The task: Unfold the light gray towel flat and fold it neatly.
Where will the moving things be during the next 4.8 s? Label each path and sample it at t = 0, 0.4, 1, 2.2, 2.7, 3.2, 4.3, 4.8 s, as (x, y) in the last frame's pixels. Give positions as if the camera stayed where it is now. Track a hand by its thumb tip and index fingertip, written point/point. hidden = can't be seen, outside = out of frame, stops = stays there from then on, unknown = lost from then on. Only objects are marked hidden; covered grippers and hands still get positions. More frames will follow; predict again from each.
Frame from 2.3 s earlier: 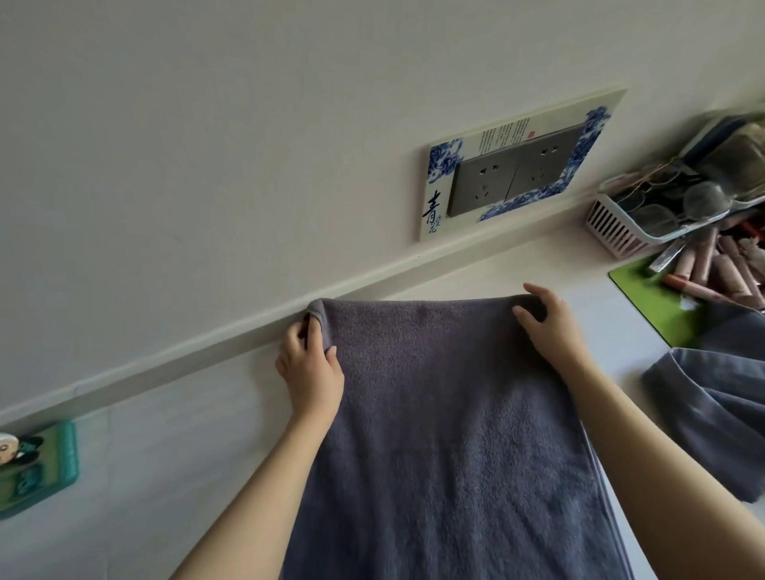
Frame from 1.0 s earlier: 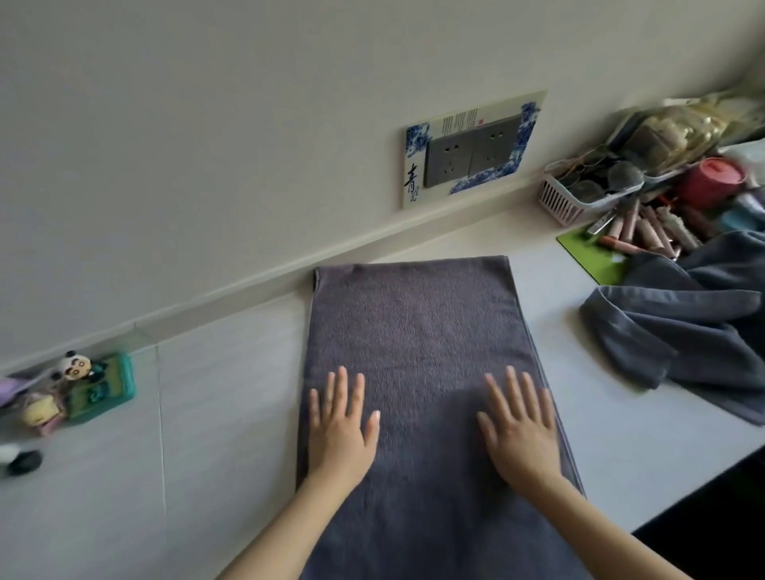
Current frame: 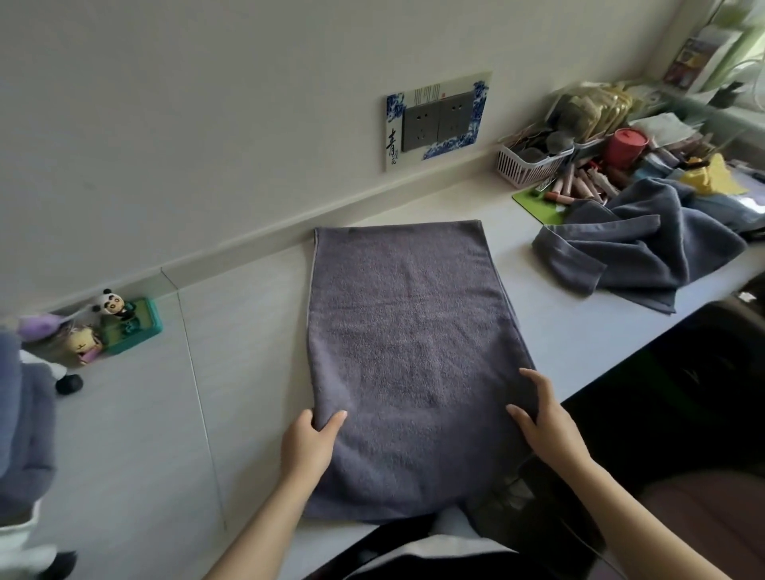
light gray towel: (412, 359) (407, 361) (404, 305) (404, 295) (408, 313) (404, 324) (405, 323) (401, 362)
left hand: (341, 410)/(326, 426) (307, 388)/(282, 382) (313, 312)/(307, 309) (299, 306)/(299, 325) (299, 336)/(294, 353) (296, 361)/(290, 364) (376, 405)/(375, 391) (383, 427)/(377, 422)
right hand: (506, 408)/(521, 373) (507, 380)/(517, 357) (486, 313)/(488, 296) (508, 305)/(517, 326) (511, 349)/(519, 363) (512, 363)/(515, 365) (442, 402)/(443, 391) (452, 401)/(459, 401)

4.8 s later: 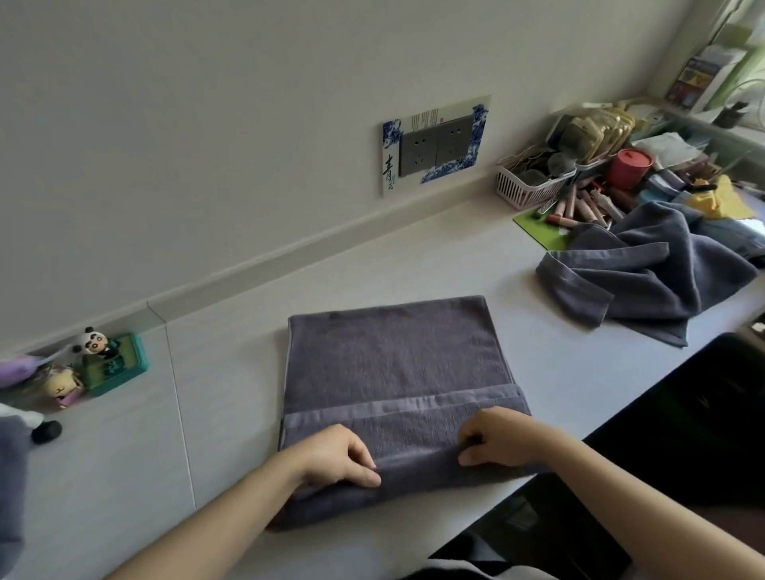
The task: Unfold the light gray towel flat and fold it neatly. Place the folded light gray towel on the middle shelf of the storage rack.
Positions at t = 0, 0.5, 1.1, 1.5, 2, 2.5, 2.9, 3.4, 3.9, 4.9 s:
light gray towel: (399, 409) (403, 396) (400, 381) (402, 386) (409, 389) (464, 397) (489, 381) (495, 377) (488, 379) (142, 490)
left hand: (380, 483)/(374, 478) (358, 337)/(337, 356) (380, 347)/(370, 329) (344, 362)/(322, 347) (326, 383)/(314, 396) (443, 337)/(401, 318) (518, 343)/(478, 305) (472, 371)/(448, 343) (458, 376)/(428, 341) (105, 494)/(127, 475)
right hand: (455, 453)/(462, 451) (411, 328)/(429, 335) (421, 338)/(416, 326) (444, 360)/(460, 342) (395, 378)/(395, 358) (472, 370)/(433, 371) (551, 347)/(514, 362) (510, 374)/(525, 333) (498, 374)/(502, 342) (216, 409)/(214, 399)

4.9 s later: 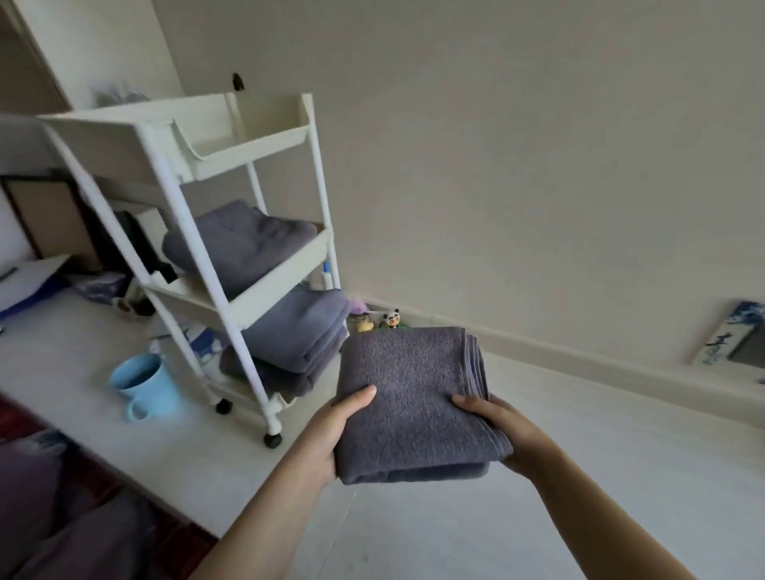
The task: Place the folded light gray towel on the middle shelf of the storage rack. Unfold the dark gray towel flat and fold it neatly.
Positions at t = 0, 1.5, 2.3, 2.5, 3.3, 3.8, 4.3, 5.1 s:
light gray towel: (415, 404) (249, 231) (243, 221) stops
left hand: (381, 393)/(384, 395) (238, 211)/(167, 232) (289, 226)/(241, 205) (354, 227)/(348, 212) outside outside outside (470, 459)/(475, 451)
right hand: (454, 402)/(443, 398) (297, 204)/(297, 206) (328, 204)/(337, 203) (387, 217)/(387, 215) outside outside outside (559, 494)/(550, 480)

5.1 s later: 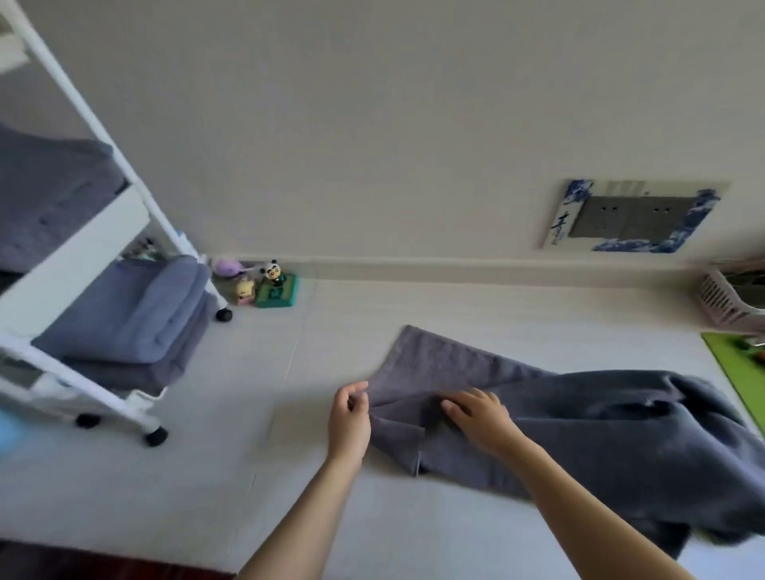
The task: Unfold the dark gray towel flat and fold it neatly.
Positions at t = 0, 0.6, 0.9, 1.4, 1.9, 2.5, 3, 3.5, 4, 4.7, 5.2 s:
dark gray towel: (574, 431) (407, 421) (388, 419) (387, 421) (400, 397) (394, 376) (387, 398) (383, 394) (379, 409) (374, 420) (336, 419)
left hand: (363, 395)/(368, 385) (246, 413)/(260, 414) (292, 393)/(299, 377) (324, 369)/(317, 346) (341, 351)/(332, 332) (324, 385)/(323, 389) (289, 466)/(276, 467) (280, 499)/(277, 477) (268, 493)/(257, 494) (283, 471)/(280, 431) (246, 456)/(245, 426)
right hand: (444, 400)/(438, 389) (354, 391)/(364, 377) (337, 400)/(343, 381) (421, 371)/(438, 380) (422, 351)/(440, 329) (364, 397)/(367, 400) (355, 490)/(365, 467) (364, 420)/(372, 414) (371, 450)/(383, 470) (326, 479)/(356, 450) (297, 478)/(316, 437)

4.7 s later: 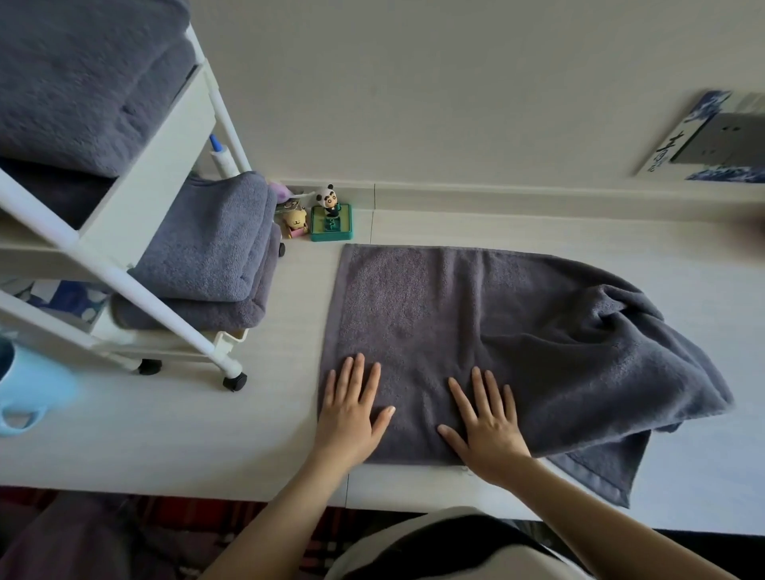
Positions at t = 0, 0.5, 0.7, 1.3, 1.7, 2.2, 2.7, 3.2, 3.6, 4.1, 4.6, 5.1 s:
dark gray towel: (508, 356) (469, 356) (472, 358) (454, 363) (482, 360) (494, 360) (401, 365) (412, 366) (418, 361) (474, 377) (515, 360) (536, 369)
left hand: (389, 408)/(372, 370) (346, 395)/(331, 365) (373, 380)/(365, 356) (543, 350)/(530, 334) (638, 353)/(591, 344) (538, 296)/(541, 309) (394, 303)/(403, 297) (496, 290)/(494, 282) (507, 304)/(490, 303) (577, 246)/(578, 270) (564, 213)/(568, 224) (681, 291)/(692, 278)
right hand: (440, 415)/(456, 386) (419, 416)/(419, 375) (452, 399)/(454, 379) (647, 361)/(655, 356) (635, 347)/(620, 369) (613, 263)/(588, 273) (473, 327)/(463, 327) (504, 347)/(505, 368) (518, 334)/(511, 343) (582, 244)/(574, 253) (679, 323)/(688, 345) (694, 245)/(683, 263)

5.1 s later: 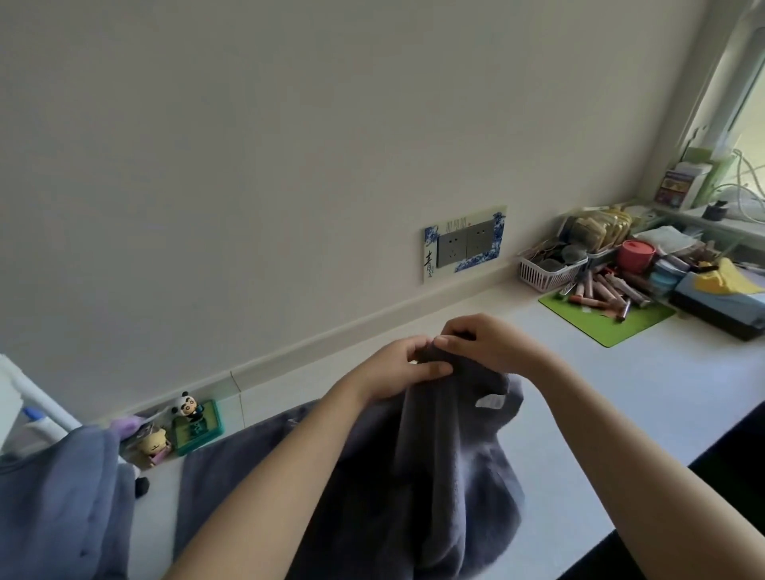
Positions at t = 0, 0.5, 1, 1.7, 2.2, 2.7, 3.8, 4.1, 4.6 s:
dark gray towel: (394, 478) (387, 468) (390, 457) (621, 365) (708, 309) (665, 328) (483, 436) (472, 440) (475, 449)
left hand: (448, 367)/(452, 353) (424, 345)/(422, 359) (391, 281)/(391, 297) (584, 225)/(572, 232) (689, 183)/(696, 186) (613, 207)/(618, 213) (333, 463)/(349, 473) (358, 509)/(345, 521) outside
right hand: (432, 338)/(439, 349) (454, 338)/(460, 351) (473, 427)/(490, 435) (701, 318)/(711, 339) outside (733, 245)/(724, 261) (350, 507)/(354, 530) (391, 495)/(390, 500) (400, 509)/(392, 501)

